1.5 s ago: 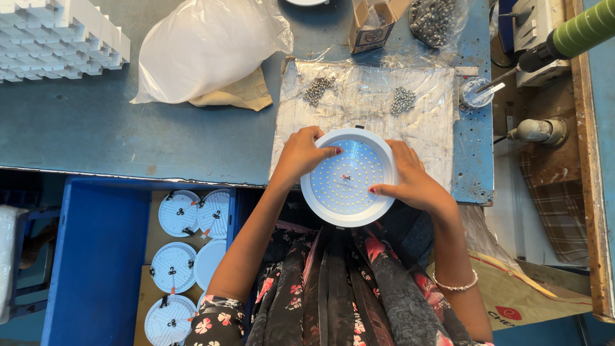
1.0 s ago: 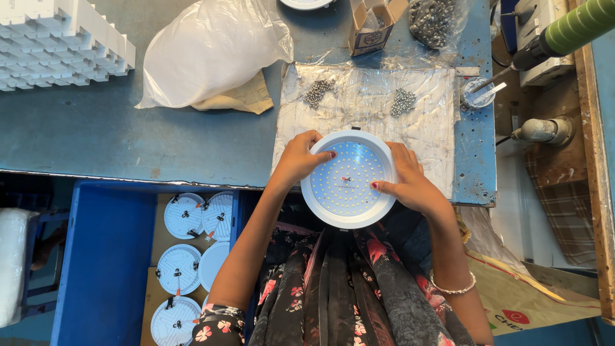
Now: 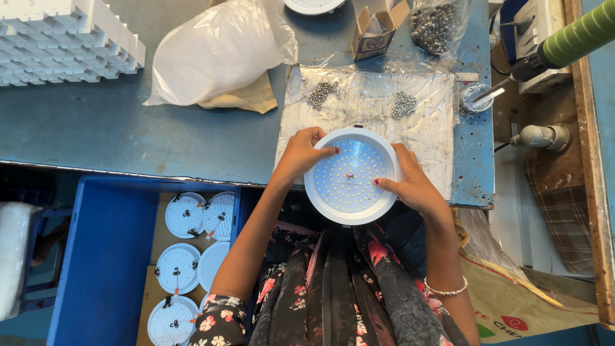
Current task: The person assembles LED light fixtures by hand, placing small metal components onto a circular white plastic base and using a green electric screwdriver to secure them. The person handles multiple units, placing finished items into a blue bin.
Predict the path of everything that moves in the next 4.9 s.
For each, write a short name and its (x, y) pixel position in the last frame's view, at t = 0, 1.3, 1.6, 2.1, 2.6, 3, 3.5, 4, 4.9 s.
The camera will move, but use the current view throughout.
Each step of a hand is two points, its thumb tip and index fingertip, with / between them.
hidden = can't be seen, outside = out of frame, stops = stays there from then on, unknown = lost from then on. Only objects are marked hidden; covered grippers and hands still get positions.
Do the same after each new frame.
green electric screwdriver: (575, 40) (554, 49) (562, 105) (554, 121) (552, 125) (544, 124) (547, 125) (547, 123) (543, 132)
left hand: (339, 151)/(330, 143) (308, 100)/(303, 101) (310, 103)/(303, 100) (307, 98)/(303, 96) (304, 98)/(300, 97) (296, 98)/(296, 93) (347, 152)/(345, 147) (386, 216)/(387, 207) (384, 219)/(392, 189)
right hand: (375, 183)/(383, 150) (613, 28)/(590, 15) (605, 84)/(574, 71) (608, 122)/(566, 111) (587, 135)/(558, 117) (604, 120)/(554, 112) outside/(553, 127) outside/(555, 130) outside/(531, 143)

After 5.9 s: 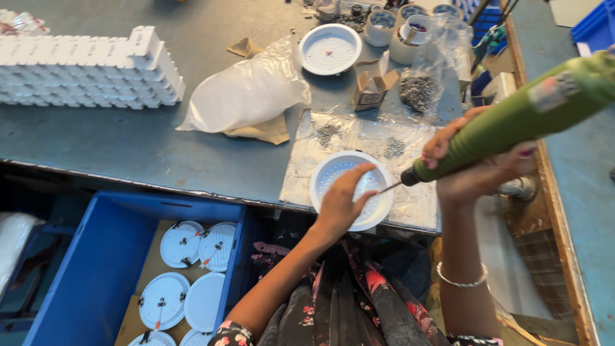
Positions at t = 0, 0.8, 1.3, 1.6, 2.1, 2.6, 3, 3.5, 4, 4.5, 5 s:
green electric screwdriver: (504, 122) (455, 106) (446, 104) (428, 108) (438, 109) (428, 112) (434, 111) stops
left hand: (374, 195)/(372, 168) (358, 196)/(364, 177) (358, 196)/(365, 176) (358, 195)/(364, 175) (358, 196)/(365, 177) (360, 196)/(366, 177) (360, 195)/(364, 177) (360, 195)/(365, 176) (362, 200)/(364, 177) (361, 210)/(364, 179) (360, 211)/(364, 179)
right hand: (536, 156)/(465, 129) (466, 123)/(426, 110) (454, 119)/(419, 107) (433, 131)/(406, 111) (446, 128)/(414, 111) (436, 132)/(406, 113) (444, 132)/(411, 113) (446, 130)/(413, 115) (444, 129)/(409, 113) stops

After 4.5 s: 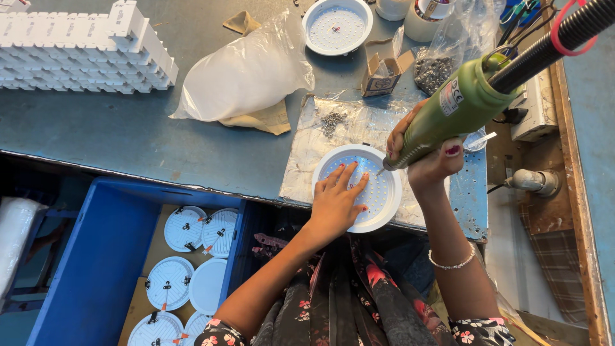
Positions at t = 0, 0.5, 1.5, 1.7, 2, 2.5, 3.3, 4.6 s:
green electric screwdriver: (449, 111) (453, 109) (501, 105) (500, 104) (504, 102) (514, 104) (515, 112) (492, 108)
left hand: (363, 210)/(367, 178) (362, 211)/(367, 177) (362, 215)/(369, 181) (362, 216)/(369, 182) (364, 216)/(370, 182) (373, 201)/(376, 184) (373, 202)/(377, 184) (369, 200)/(368, 173)
right hand: (458, 139)/(417, 116) (456, 135)/(419, 112) (521, 136)/(456, 110) (525, 136)/(455, 111) (527, 145)/(452, 115) (557, 145)/(462, 124) (571, 156)/(474, 131) (507, 141)/(446, 117)

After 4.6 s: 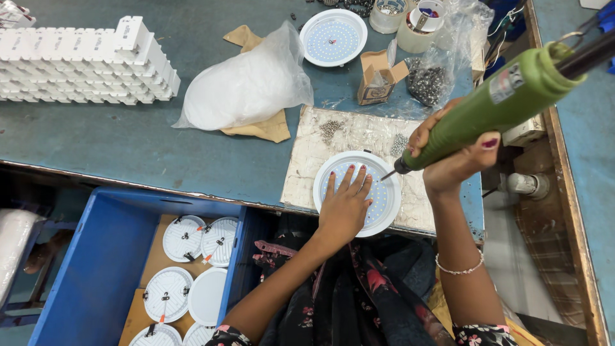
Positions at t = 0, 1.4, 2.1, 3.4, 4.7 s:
green electric screwdriver: (485, 111) (451, 124) (462, 114) (503, 170) (502, 177)
left hand: (369, 202)/(368, 177) (369, 201)/(369, 176) (368, 202)/(368, 177) (330, 143)/(325, 144) (376, 231)/(377, 212)
right hand: (501, 141)/(442, 120) (455, 148)/(416, 128) (472, 141)/(424, 123) (562, 205)/(473, 178) (576, 214)/(482, 183)

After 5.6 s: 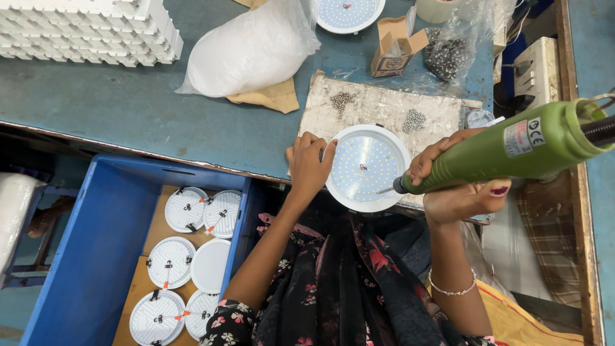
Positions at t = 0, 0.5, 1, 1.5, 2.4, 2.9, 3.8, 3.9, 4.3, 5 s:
green electric screwdriver: (500, 152) (491, 170) (485, 172) (509, 145) (489, 154) (494, 160) (501, 143) (488, 136) (433, 122) (401, 115)
left hand: (336, 146)/(327, 153) (335, 145)/(328, 151) (336, 145)/(328, 151) (336, 119)/(328, 116) (345, 153)/(343, 151) (366, 203)/(370, 179) (346, 167)/(340, 143) (336, 143)/(327, 139) (336, 134)/(325, 150) (335, 134)/(327, 148)
right hand: (516, 181)/(450, 151) (491, 211)/(442, 159) (482, 210)/(436, 160) (536, 181)/(462, 146) (543, 194)/(468, 144) (562, 204)/(477, 152) (548, 185)/(466, 133) (520, 174)/(446, 130) (446, 154)/(394, 126) (409, 143)/(369, 122)

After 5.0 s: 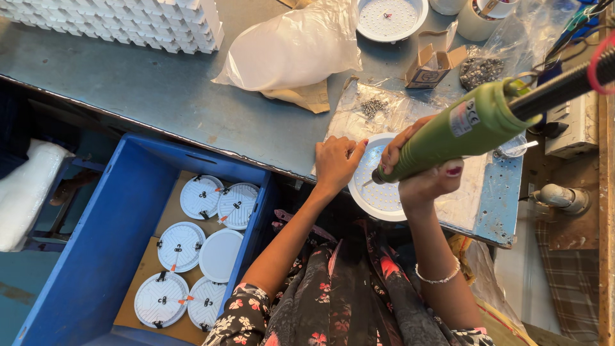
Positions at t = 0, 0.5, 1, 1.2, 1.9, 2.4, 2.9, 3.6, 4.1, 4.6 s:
round white LED light fixture: (388, 177) (388, 176) (396, 178) (396, 182) (381, 184) (390, 190) (385, 196) (382, 199) (385, 189) (385, 189)
green electric screwdriver: (450, 133) (447, 133) (534, 134) (552, 142) outside (612, 158) (581, 152) (574, 150) stops
left hand: (367, 144)/(356, 157) (368, 144)/(356, 157) (378, 153)/(360, 156) (380, 151)/(368, 148) (416, 174)/(426, 167) (365, 164)/(349, 142) (361, 171)/(364, 156) (358, 172)/(364, 150) (383, 185)/(383, 161) (400, 210)/(408, 199)
right hand: (458, 160)/(413, 135) (452, 149)/(413, 133) (561, 173)/(486, 133) (585, 184)/(503, 140) outside/(550, 171) outside/(543, 160) outside/(532, 152) outside/(533, 146) outside/(536, 148) outside/(543, 149)

